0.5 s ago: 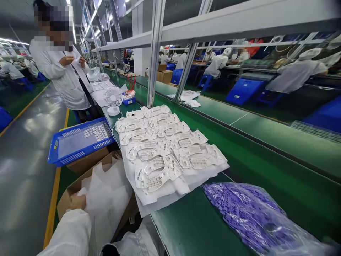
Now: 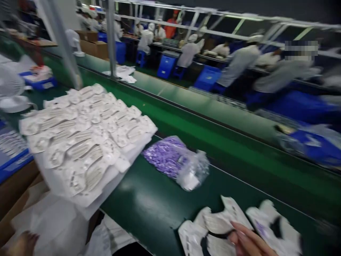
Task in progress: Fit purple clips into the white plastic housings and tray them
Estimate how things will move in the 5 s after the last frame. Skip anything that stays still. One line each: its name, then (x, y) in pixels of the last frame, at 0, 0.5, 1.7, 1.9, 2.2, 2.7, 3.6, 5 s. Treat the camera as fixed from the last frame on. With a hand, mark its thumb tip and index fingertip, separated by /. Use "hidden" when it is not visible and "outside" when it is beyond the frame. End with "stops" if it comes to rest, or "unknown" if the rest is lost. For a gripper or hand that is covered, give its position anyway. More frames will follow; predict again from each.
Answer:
white plastic housing: (193, 233) (193, 233) (222, 198) (223, 195) (214, 183) (223, 188) (244, 198) (271, 202)
purple clip: hidden hidden hidden (214, 182) (232, 188) (305, 212) (318, 223) (317, 221)
white plastic housing: hidden (244, 212) (254, 234) stops

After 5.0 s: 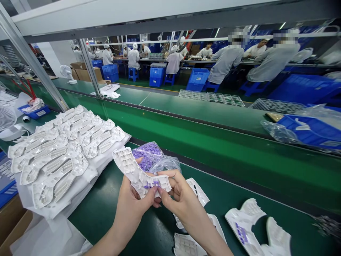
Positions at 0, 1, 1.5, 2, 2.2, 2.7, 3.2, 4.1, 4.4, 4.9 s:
white plastic housing: (141, 178) outside (311, 246) stops
purple clip: (152, 185) outside outside stops
white plastic housing: (194, 243) (213, 246) (177, 252) (142, 182) (136, 175) (136, 174) (136, 176) (147, 180) (148, 177) (149, 176)
purple clip: hidden hidden hidden hidden hidden (166, 187) (168, 179) (156, 187) (160, 185) (160, 185)
left hand: (161, 184)/(140, 160) outside/(201, 235) (157, 249)/(158, 244) (127, 170)/(127, 168) (122, 165)/(123, 165) (118, 162)/(121, 162) (124, 161)/(127, 161) (149, 175)/(146, 169) (158, 182)/(154, 182) (157, 181)/(155, 182)
right hand: (157, 185)/(159, 179) outside (165, 176)/(162, 174) (169, 172)/(171, 178) (166, 178)/(165, 179) (168, 184)/(170, 187) (169, 177)/(173, 181) (158, 183)/(159, 180) (159, 181)/(159, 180) (162, 180)/(161, 177)

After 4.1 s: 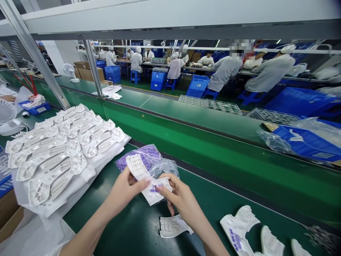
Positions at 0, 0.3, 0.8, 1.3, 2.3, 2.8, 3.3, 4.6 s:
white plastic housing: (147, 181) (147, 179) (148, 178) (148, 178) (155, 181) outside outside hidden
purple clip: (155, 189) (158, 187) (159, 187) (159, 187) (164, 191) outside hidden hidden
white plastic housing: (176, 226) (176, 226) (176, 226) (176, 226) (176, 226) (192, 223) (158, 235) (139, 194)
left hand: (149, 176)/(146, 170) (156, 184)/(153, 184) (156, 183)/(154, 184) (156, 184)/(153, 182) (164, 188)/(158, 181) (180, 243)/(187, 237) (143, 255)/(147, 242) (129, 173)/(128, 166)
right hand: (157, 185)/(158, 183) (158, 183)/(158, 182) (161, 182)/(160, 179) (161, 186)/(159, 180) (162, 192)/(163, 185) outside unknown

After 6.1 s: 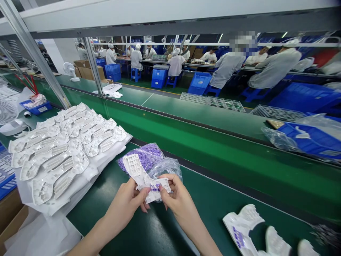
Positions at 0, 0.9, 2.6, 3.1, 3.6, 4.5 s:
white plastic housing: hidden hidden (61, 157) (61, 159) (102, 190) (150, 179)
left hand: (151, 186)/(149, 186) (153, 187)/(151, 183) (78, 165)/(73, 150) (69, 171)/(77, 153) (93, 206)/(104, 181) (146, 186)/(142, 185)

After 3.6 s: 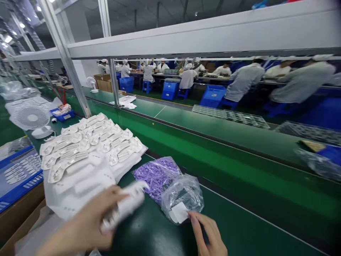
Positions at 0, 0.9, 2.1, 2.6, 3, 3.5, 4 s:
white plastic housing: (124, 205) (174, 199) (170, 204) (179, 223) (178, 219) (170, 204) (139, 178)
purple clip: hidden hidden (215, 194) (188, 205) (185, 199) (184, 224) (183, 247)
left hand: (115, 222)/(125, 194) (171, 208)/(164, 205) (171, 198)/(164, 184) (185, 214)/(189, 206) (183, 213)/(185, 201) (174, 198)/(171, 186) (144, 179)/(139, 167)

